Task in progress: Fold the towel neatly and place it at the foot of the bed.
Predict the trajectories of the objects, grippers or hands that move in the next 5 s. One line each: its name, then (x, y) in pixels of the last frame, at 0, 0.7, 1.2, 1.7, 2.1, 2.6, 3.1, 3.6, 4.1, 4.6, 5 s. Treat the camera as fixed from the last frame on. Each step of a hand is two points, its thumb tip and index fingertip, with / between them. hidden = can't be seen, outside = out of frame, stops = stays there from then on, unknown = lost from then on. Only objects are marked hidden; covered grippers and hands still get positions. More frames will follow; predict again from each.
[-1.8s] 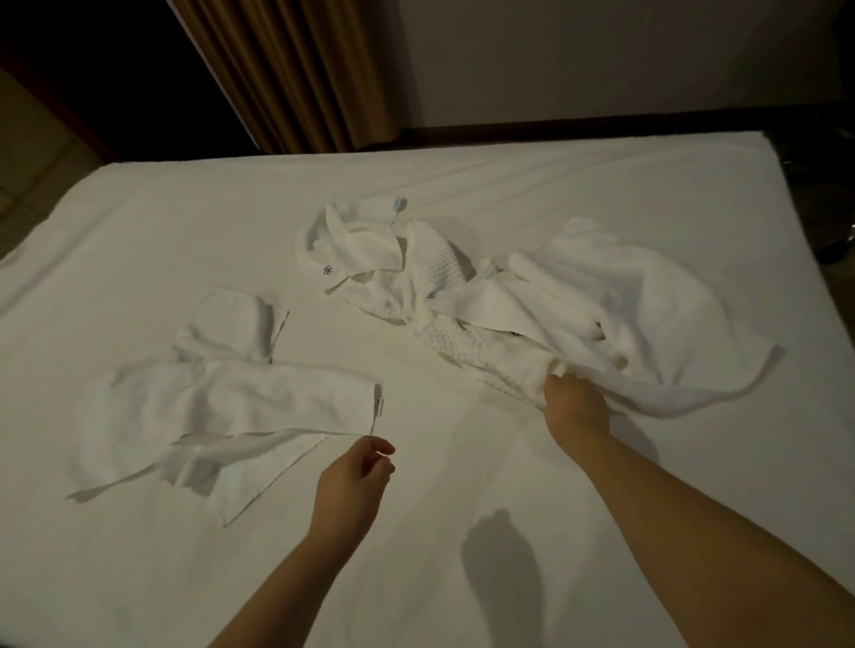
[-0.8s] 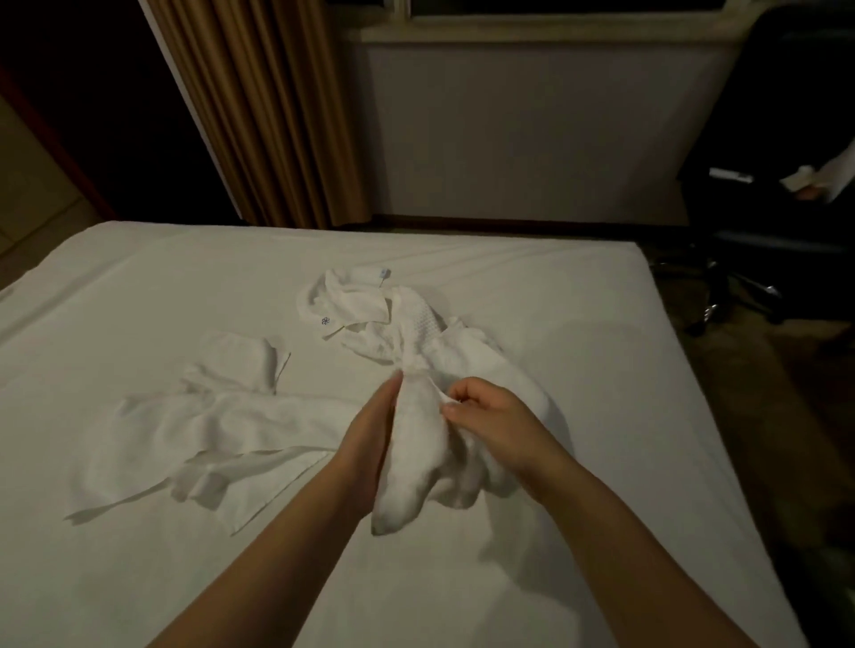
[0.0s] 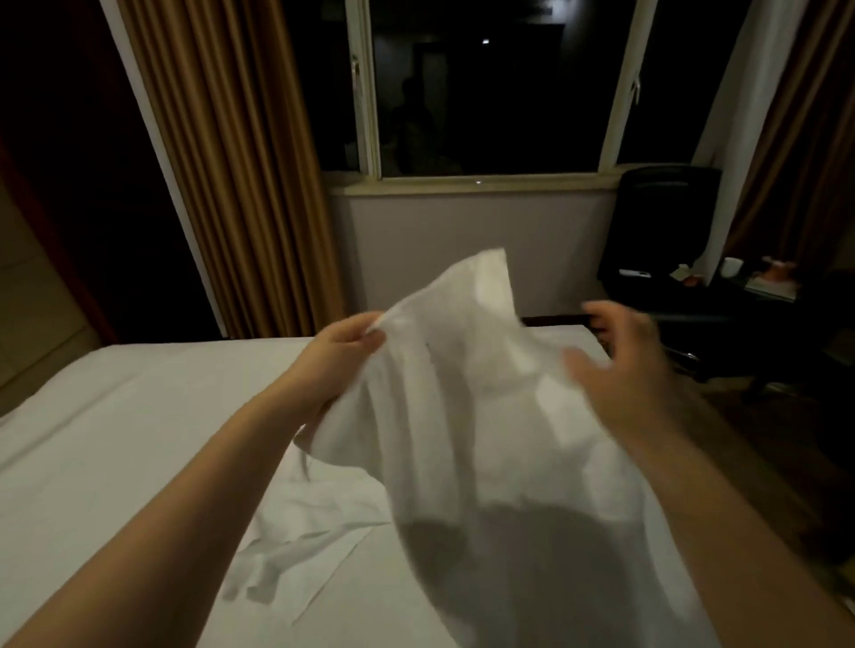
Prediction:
smooth white towel with logo: (494, 454) (478, 462) (520, 429) (486, 464) (527, 471) (502, 528) (608, 449) (593, 532) (602, 477) (540, 569) (534, 604)
left hand: (384, 326)/(409, 324) (397, 381)/(408, 403) (522, 414)/(510, 417) (524, 357)/(518, 362) (445, 434)/(427, 451) (518, 428)/(510, 413) (451, 417)/(441, 442) (570, 452)/(556, 458) (525, 480)/(528, 488) (548, 448)/(563, 463) (576, 450)/(557, 431)
right hand: (560, 345)/(581, 306) (465, 325)/(465, 319) (620, 217)/(601, 213) (502, 389)/(499, 389) (682, 255)/(665, 275) (510, 398)/(523, 410) (613, 352)/(616, 358) (635, 378)/(635, 383) (662, 343)/(661, 353) (588, 440)/(592, 450) (557, 456)/(538, 450)

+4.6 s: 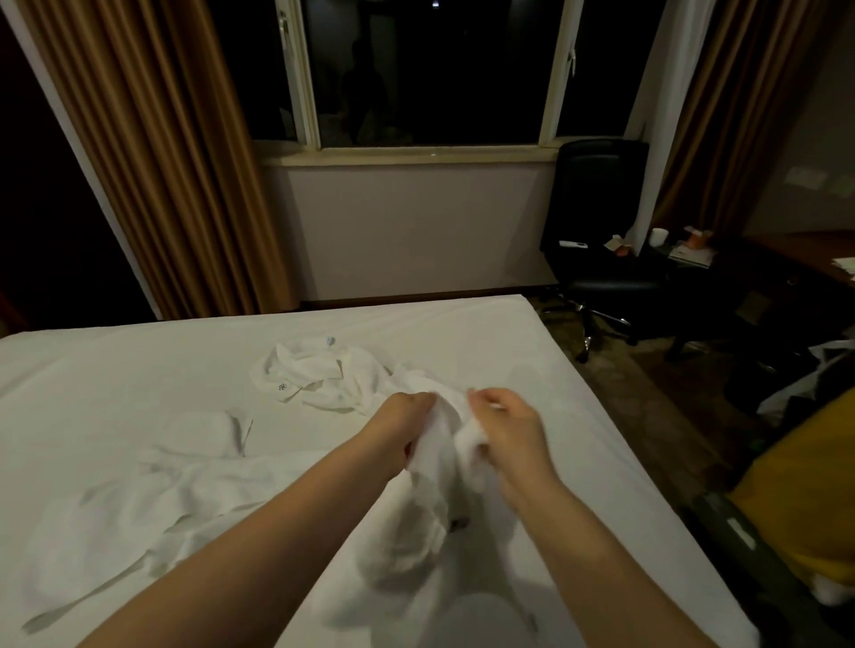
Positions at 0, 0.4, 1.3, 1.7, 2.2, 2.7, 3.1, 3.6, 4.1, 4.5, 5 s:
smooth white towel with logo: (421, 508) (403, 536) (373, 476) (366, 452) (403, 418) (358, 450) (351, 475) (360, 447) (426, 351) (439, 426) (426, 527)
left hand: (434, 400)/(445, 412) (442, 397)/(432, 382) (350, 335)/(363, 348) (293, 357)/(303, 377) (289, 340)/(307, 340) (324, 332)/(355, 339) (291, 366)/(324, 369) (260, 362)/(279, 359) (307, 291)/(317, 286) (316, 476)/(322, 470) (316, 580)/(329, 573)
right hand: (466, 390)/(468, 399) (432, 405)/(417, 401) (414, 487)/(430, 478) (506, 405)/(495, 386) (541, 342)/(536, 341) (471, 467)/(482, 407) (346, 462)/(358, 400) (475, 426)/(483, 432) (519, 274)/(508, 262) (567, 450)/(557, 452) (542, 559)/(537, 562)

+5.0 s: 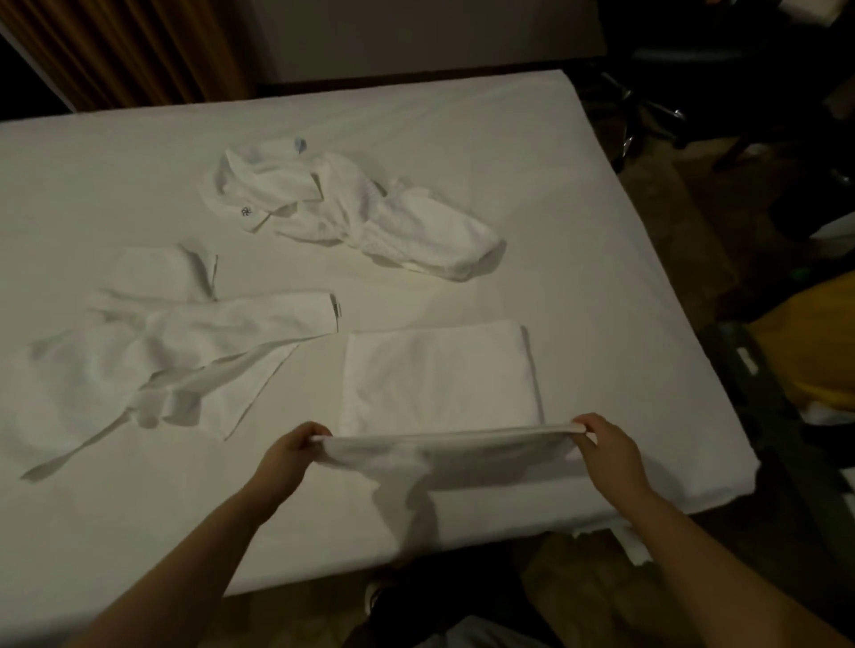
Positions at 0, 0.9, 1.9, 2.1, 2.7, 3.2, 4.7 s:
smooth white towel with logo: (441, 401) (441, 392) (393, 392) (409, 378) (557, 327) (581, 315) (581, 315)
waffle-textured white towel: (387, 218) (387, 218) (387, 218) (387, 218) (387, 218) (387, 218) (367, 449)
left hand: (316, 454)/(329, 450) (442, 396)/(429, 374) (357, 390)/(335, 409) (378, 366)/(370, 385) (511, 338)/(493, 327) (415, 292)/(420, 288) (202, 208)/(186, 87)
right hand: (574, 430)/(567, 432) (499, 370)/(513, 366) (401, 383)/(431, 363) (420, 361)/(433, 354) (576, 323)/(588, 308) (457, 278)/(464, 244) (445, 344)/(447, 311)

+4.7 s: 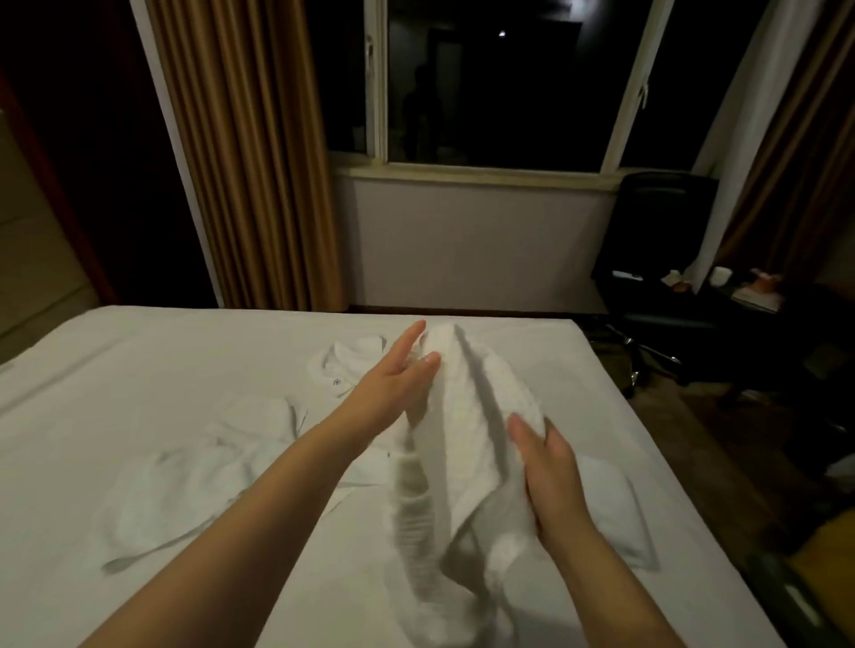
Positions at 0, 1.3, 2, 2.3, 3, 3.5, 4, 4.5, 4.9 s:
waffle-textured white towel: (461, 474) (391, 523) (416, 532) (366, 500) (376, 521) (399, 511) (412, 524) (415, 500) (390, 540)
left hand: (441, 349)/(431, 318) (344, 368)/(366, 380) (372, 370)/(379, 398) (270, 313)/(282, 338) (205, 353)/(213, 370) (362, 391)/(383, 393) (405, 439)/(385, 459) (374, 407)/(374, 403) (397, 441)/(394, 450)
right hand: (506, 414)/(507, 403) (440, 490)/(442, 516) (389, 378)/(408, 412) (412, 532)/(411, 541) (492, 344)/(473, 351) (410, 375)/(399, 372) (433, 353)/(428, 350) (485, 429)/(486, 447) (471, 517)/(472, 502)

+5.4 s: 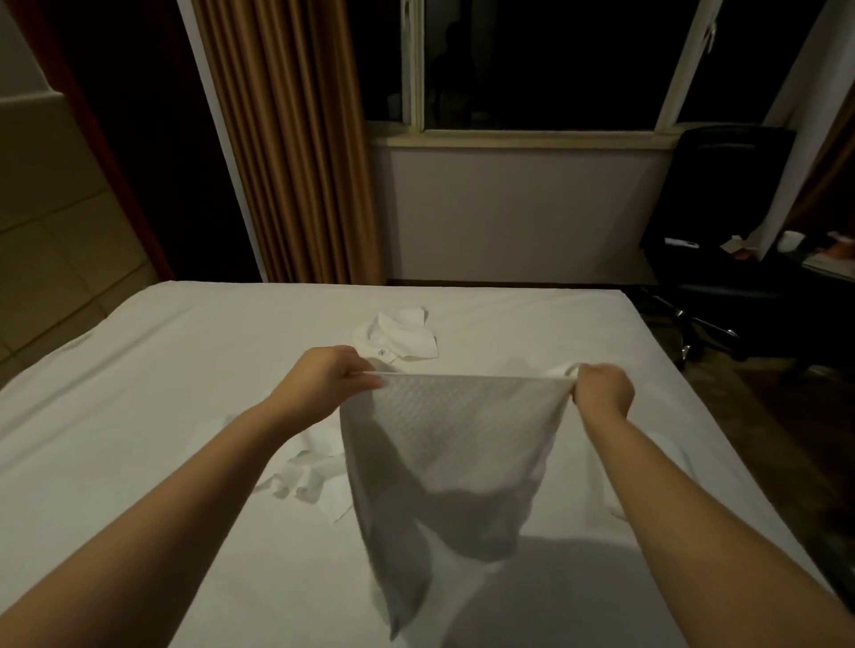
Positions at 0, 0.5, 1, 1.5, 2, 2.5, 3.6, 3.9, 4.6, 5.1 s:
waffle-textured white towel: (448, 474) (441, 468) (473, 447) (526, 415) (551, 314) (544, 362) (488, 526) stops
left hand: (382, 371)/(376, 376) (398, 358)/(406, 362) (357, 331)/(365, 320) (374, 289)/(381, 285) (432, 221)/(432, 219) (413, 353)/(423, 351) (412, 461)/(406, 462) (408, 472)/(402, 481) (415, 515)/(386, 503) (412, 530)/(383, 518)
right hand: (589, 374)/(582, 380) (616, 471)/(607, 478) (666, 384)/(640, 394) (686, 293)/(690, 299) (671, 197)/(667, 201) (677, 359)/(669, 357) (557, 472)/(562, 474) (548, 469)/(549, 469) (542, 468)/(549, 463) (540, 469)/(550, 450)

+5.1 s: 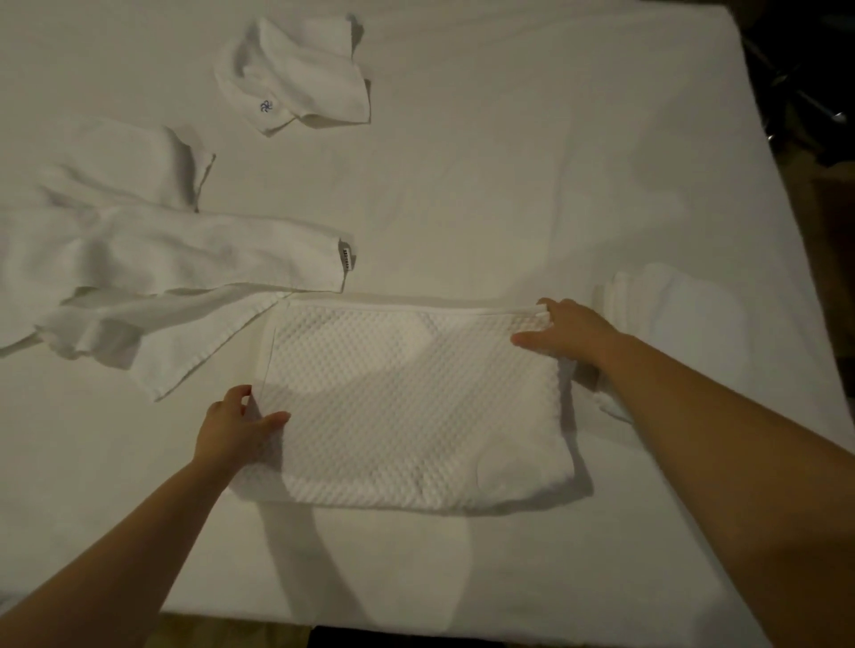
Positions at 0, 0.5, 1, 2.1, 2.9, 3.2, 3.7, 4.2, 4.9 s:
waffle-textured white towel: (407, 405) (407, 406) (407, 416) (327, 375) (325, 397) (317, 404) (312, 406) (312, 405) (390, 410)
left hand: (288, 414)/(249, 391) (284, 415)/(246, 398) (247, 448)/(235, 481) (291, 424)/(324, 424) (274, 429)/(282, 390) (262, 407)/(285, 401) (346, 515)/(345, 488) (353, 491)/(365, 464) (381, 576)/(383, 490)
right hand: (509, 337)/(535, 301) (529, 340)/(552, 334) (543, 469)/(541, 480) (247, 420)/(269, 391) (312, 452)/(336, 416) (325, 449)/(352, 408) (336, 509)/(372, 461) (334, 503)/(367, 455) (458, 466)/(476, 463)

